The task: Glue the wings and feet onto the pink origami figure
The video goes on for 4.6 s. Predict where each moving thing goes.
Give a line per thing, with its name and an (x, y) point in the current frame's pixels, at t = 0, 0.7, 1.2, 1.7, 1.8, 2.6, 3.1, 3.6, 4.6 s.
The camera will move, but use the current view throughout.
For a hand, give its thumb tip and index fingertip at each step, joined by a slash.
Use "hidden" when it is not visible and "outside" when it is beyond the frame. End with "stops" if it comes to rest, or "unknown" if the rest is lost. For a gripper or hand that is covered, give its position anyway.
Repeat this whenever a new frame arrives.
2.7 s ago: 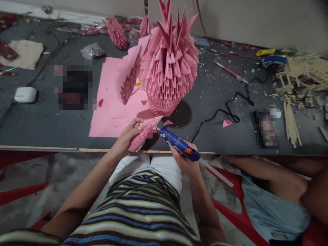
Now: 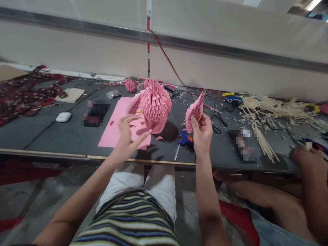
pink origami wing: (195, 113) (187, 100) (181, 100) (181, 102) (181, 102) (179, 102) stops
left hand: (149, 133)/(140, 119) (153, 121)/(142, 84) (150, 119)/(145, 85) (155, 115)/(151, 80) (159, 114)/(159, 83) (162, 114)/(166, 93) (163, 111)/(165, 94) (165, 109)/(165, 93) (157, 111)/(163, 96)
right hand: (190, 118)/(193, 114) (187, 103)/(188, 98) (182, 107)/(185, 99) (180, 104)/(183, 100) (180, 103)/(183, 100) (181, 107)/(180, 96) stops

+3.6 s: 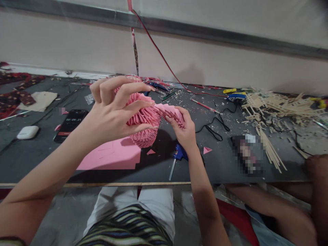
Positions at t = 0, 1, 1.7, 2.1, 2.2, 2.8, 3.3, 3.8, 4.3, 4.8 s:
left hand: (151, 127)/(151, 103) (143, 125)/(149, 107) (146, 129)/(151, 105) (134, 136)/(108, 91) (134, 142)/(100, 107) (142, 149)/(125, 141) (142, 144)/(130, 136) (142, 140)/(130, 122) (143, 138)/(134, 121) (143, 137)/(135, 121)
right hand: (171, 121)/(172, 105) (171, 121)/(171, 104) outside/(274, 139) (228, 126)/(188, 112) (191, 117)/(168, 106) (169, 119)/(173, 101) (169, 114)/(156, 107) (171, 115)/(156, 107) stops

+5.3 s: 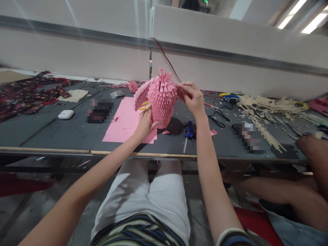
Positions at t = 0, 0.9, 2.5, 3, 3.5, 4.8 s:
right hand: (183, 91)/(175, 86) (183, 93)/(174, 85) (179, 83)/(175, 69) (183, 83)/(177, 72) (184, 86)/(178, 75) (185, 91)/(183, 77)

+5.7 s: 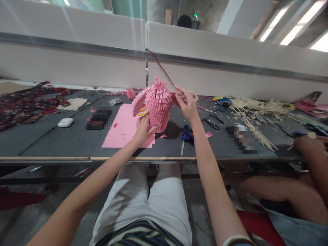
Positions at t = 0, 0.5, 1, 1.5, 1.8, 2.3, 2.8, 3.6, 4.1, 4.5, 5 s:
left hand: (157, 126)/(149, 112) (158, 126)/(150, 112) (157, 126)/(149, 111) (157, 126)/(149, 112) (153, 119)/(147, 119) (174, 102)/(169, 93) (170, 97)/(169, 85) (161, 92)/(167, 87) (157, 90)/(167, 87) (155, 90)/(166, 87) (154, 87)/(163, 85)
right hand: (176, 95)/(173, 88) (175, 97)/(175, 86) (180, 99)/(182, 87) (179, 105)/(182, 96) (179, 103)/(181, 96) (179, 103)/(180, 95) (179, 103)/(180, 94) (188, 125)/(194, 111) (195, 138)/(197, 127) (188, 107)/(194, 93) (171, 137)/(172, 141)

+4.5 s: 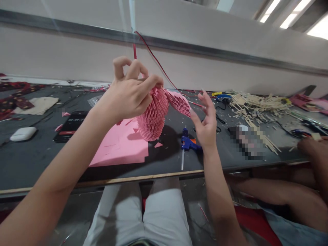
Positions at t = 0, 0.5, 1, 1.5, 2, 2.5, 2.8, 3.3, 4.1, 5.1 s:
left hand: (144, 90)/(159, 85) (142, 85)/(155, 82) (158, 82)/(160, 82) (152, 78)/(160, 84) (154, 80)/(161, 84) (153, 88)/(163, 93) (152, 86)/(163, 91) (157, 85)/(162, 87) (160, 88)/(158, 83) (159, 90)/(159, 86)
right hand: (190, 113)/(199, 93) (168, 150)/(169, 153) (210, 123)/(205, 124) (180, 112)/(180, 107) (179, 114)/(180, 108) (180, 113)/(180, 106) (181, 112)/(181, 105) (181, 108)/(181, 103) stops

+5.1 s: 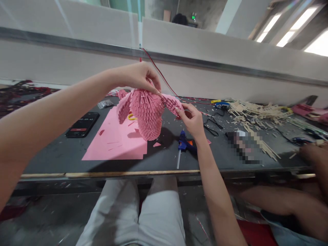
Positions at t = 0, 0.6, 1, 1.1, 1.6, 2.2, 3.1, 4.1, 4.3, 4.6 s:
blue hot glue gun: (186, 144) (186, 144) (186, 144) (186, 144) (186, 144) (186, 144) (186, 144) (187, 146) (186, 146) (191, 138)
left hand: (158, 94)/(158, 91) (158, 94)/(158, 92) (157, 95)/(157, 92) (157, 95)/(157, 91) (152, 68)/(152, 68) (147, 118)/(133, 78) (148, 127)/(151, 111) (150, 133)/(153, 120) stops
right hand: (176, 110)/(176, 106) (175, 110)/(175, 106) (174, 110)/(175, 106) (174, 110)/(175, 106) (174, 112)/(175, 107) (174, 109)/(177, 106) (171, 109)/(174, 98) (194, 155)/(190, 143) (189, 151)/(189, 141) (189, 141)/(192, 138)

